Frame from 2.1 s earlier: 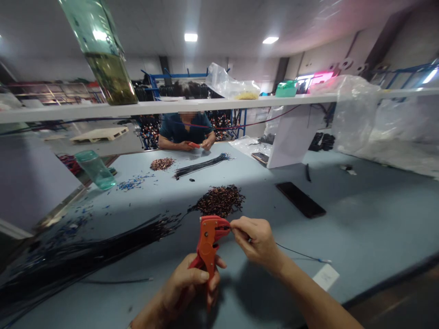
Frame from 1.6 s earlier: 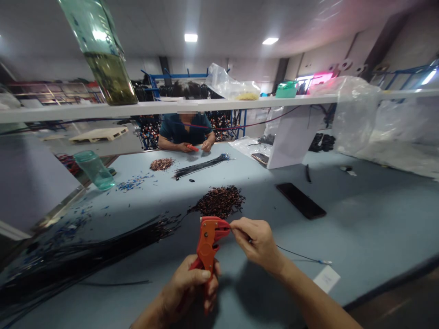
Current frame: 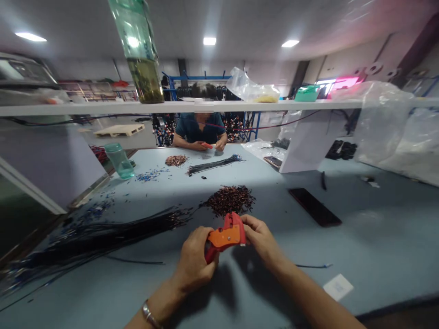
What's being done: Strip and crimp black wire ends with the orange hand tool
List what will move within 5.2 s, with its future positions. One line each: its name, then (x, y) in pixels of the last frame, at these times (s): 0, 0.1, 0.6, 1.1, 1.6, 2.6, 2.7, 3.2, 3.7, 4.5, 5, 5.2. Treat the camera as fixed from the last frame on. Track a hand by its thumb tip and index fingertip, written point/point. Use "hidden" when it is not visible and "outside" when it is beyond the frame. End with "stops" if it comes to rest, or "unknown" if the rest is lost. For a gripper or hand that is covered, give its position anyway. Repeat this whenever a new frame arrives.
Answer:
orange and red wire stripper: (219, 240) (223, 243) (224, 245) (222, 244) (220, 244) (219, 244) (214, 239) (207, 233) (202, 229) (211, 233) (216, 242) (216, 242)
black wire with blue tip: (297, 266) (298, 266) (292, 265) (289, 264) (287, 263) (290, 267) (287, 265) (303, 260) (300, 258) (300, 259) (294, 253) (293, 253)
left hand: (214, 251)/(217, 235) (213, 256)/(218, 239) (211, 256)/(217, 238) (211, 258)/(218, 239) (209, 259)/(218, 242) (209, 255)/(212, 258) (211, 250)/(213, 251) (205, 244)/(224, 245) (196, 242)/(219, 240) (220, 259)/(222, 240) (219, 270)/(231, 254) (217, 270)/(229, 253)
right hand: (238, 225)/(236, 229) (234, 229)/(236, 235) (227, 241)/(230, 244) (225, 243)/(229, 248) (233, 246)/(233, 252) (227, 240)/(228, 249) (227, 237)/(229, 245) (242, 226)/(238, 230) (241, 227)/(237, 230) (244, 219)/(244, 225) (245, 222)/(241, 225) (244, 223)/(241, 226)

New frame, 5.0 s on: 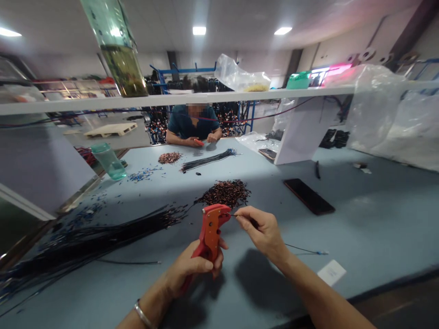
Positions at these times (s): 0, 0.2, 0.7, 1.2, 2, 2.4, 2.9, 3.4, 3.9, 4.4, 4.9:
orange and red wire stripper: (210, 239) (210, 239) (207, 234) (210, 240) (209, 245) (209, 246) (209, 245) (211, 245) (209, 245) (198, 235) (203, 231)
left hand: (213, 267)/(225, 250) (211, 268)/(224, 249) (210, 260)/(222, 244) (205, 268)/(227, 254) (202, 278)/(227, 257) (204, 279)/(227, 256) (212, 271)/(222, 270) (218, 268)/(217, 277) (216, 268)/(211, 279) (204, 259)/(210, 258) (213, 249)/(211, 236)
right hand: (238, 217)/(235, 220) (238, 218)/(235, 222) (242, 213)/(240, 217) (239, 219)/(234, 221) (239, 226)/(234, 230) (239, 226)/(234, 231) (242, 226)/(237, 233) (241, 224)/(237, 231) (242, 225)/(236, 232) (241, 219)/(237, 222) (235, 218)/(238, 227)

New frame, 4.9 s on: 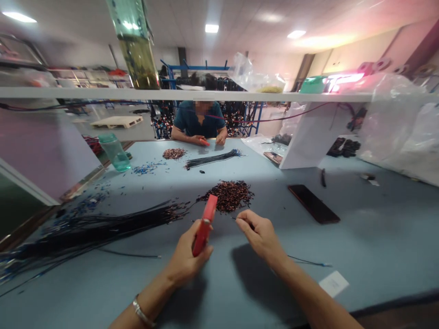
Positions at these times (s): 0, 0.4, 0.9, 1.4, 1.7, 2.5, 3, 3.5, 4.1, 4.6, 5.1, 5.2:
orange and red wire stripper: (204, 228) (221, 244) (222, 244) (222, 244) (220, 244) (218, 244) (208, 228) (190, 219) (188, 219) (192, 222) (210, 236) (212, 239)
black wire with blue tip: (290, 257) (295, 267) (291, 266) (289, 265) (288, 265) (288, 265) (298, 266) (271, 236) (276, 241) (277, 244) (291, 253) (292, 253)
left hand: (214, 248)/(212, 234) (210, 254)/(215, 239) (208, 256)/(215, 240) (206, 258)/(215, 241) (206, 257)/(215, 245) (206, 256)/(210, 257) (208, 247)/(211, 238) (195, 230)/(203, 221) (196, 229)/(202, 222) (200, 235)/(207, 224) (207, 264)/(224, 247) (206, 269)/(227, 252)
right hand: (238, 219)/(240, 227) (226, 233)/(231, 237) (223, 242)/(228, 244) (223, 243)/(224, 246) (222, 242)/(224, 247) (224, 242)/(221, 245) (233, 226)/(230, 228) (232, 234)/(226, 238) (234, 227)/(233, 230) (231, 226)/(231, 230) (241, 219)/(241, 224) (240, 220)/(241, 225)

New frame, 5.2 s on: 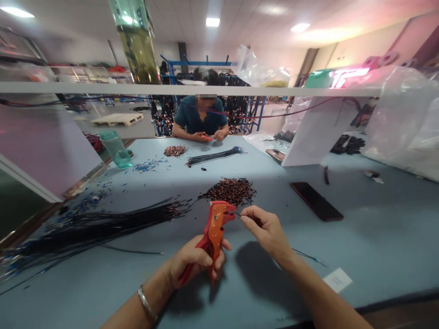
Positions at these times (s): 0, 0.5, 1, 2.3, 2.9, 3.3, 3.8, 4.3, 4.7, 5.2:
orange and red wire stripper: (215, 236) (216, 239) (214, 235) (205, 234) (213, 242) (214, 244) (212, 240) stops
black wire with blue tip: (296, 250) (293, 245) (292, 243) (286, 253) (289, 249) (290, 251) (290, 251) (289, 255) (291, 255) (293, 253)
left hand: (210, 265)/(230, 249) (210, 268)/(233, 249) (209, 263)/(229, 244) (204, 255)/(221, 236) (208, 271)/(232, 252) (209, 274)/(233, 253) (207, 270)/(231, 249) stops

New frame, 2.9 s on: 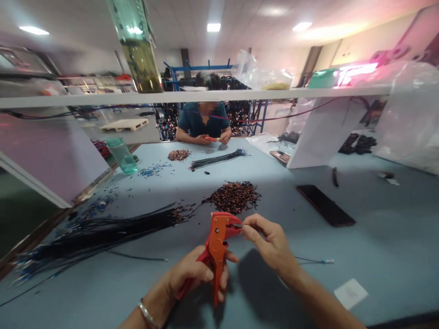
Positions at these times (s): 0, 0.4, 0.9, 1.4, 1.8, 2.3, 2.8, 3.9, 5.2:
orange and red wire stripper: (217, 249) (218, 251) (216, 247) (217, 248) (217, 247) (218, 246) (215, 245) (217, 246) (215, 238)
left hand: (212, 280)/(236, 260) (213, 283)/(238, 261) (211, 278)/(235, 256) (212, 276)/(235, 256) (212, 276)/(235, 257) (212, 276)/(235, 256) (212, 275)/(234, 255) (214, 275)/(232, 252) (217, 248)/(229, 235)

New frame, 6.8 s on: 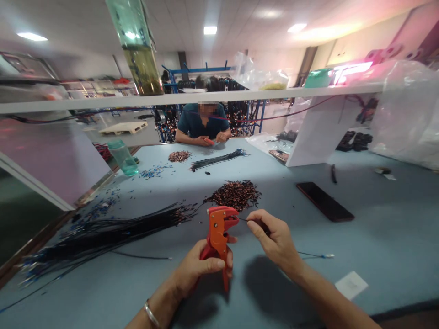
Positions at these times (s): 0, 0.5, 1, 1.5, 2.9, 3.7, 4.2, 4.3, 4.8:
orange and red wire stripper: (217, 242) (220, 247) (220, 247) (221, 249) (221, 250) (219, 247) (211, 239) (205, 233) (202, 229)
left hand: (227, 263)/(236, 243) (228, 276)/(238, 254) (227, 276)/(237, 254) (229, 276)/(240, 256) (234, 271)/(229, 275) (234, 267)/(226, 272) (223, 255)/(223, 255) (217, 247)/(219, 245) (215, 241)/(217, 231)
right hand: (251, 221)/(249, 226) (249, 223)/(247, 229) (251, 224)/(250, 233) (250, 227)/(248, 235) (248, 227)/(247, 236) (249, 227)/(246, 235) (250, 220)/(248, 227) (250, 220)/(248, 227) (244, 227)/(241, 232)

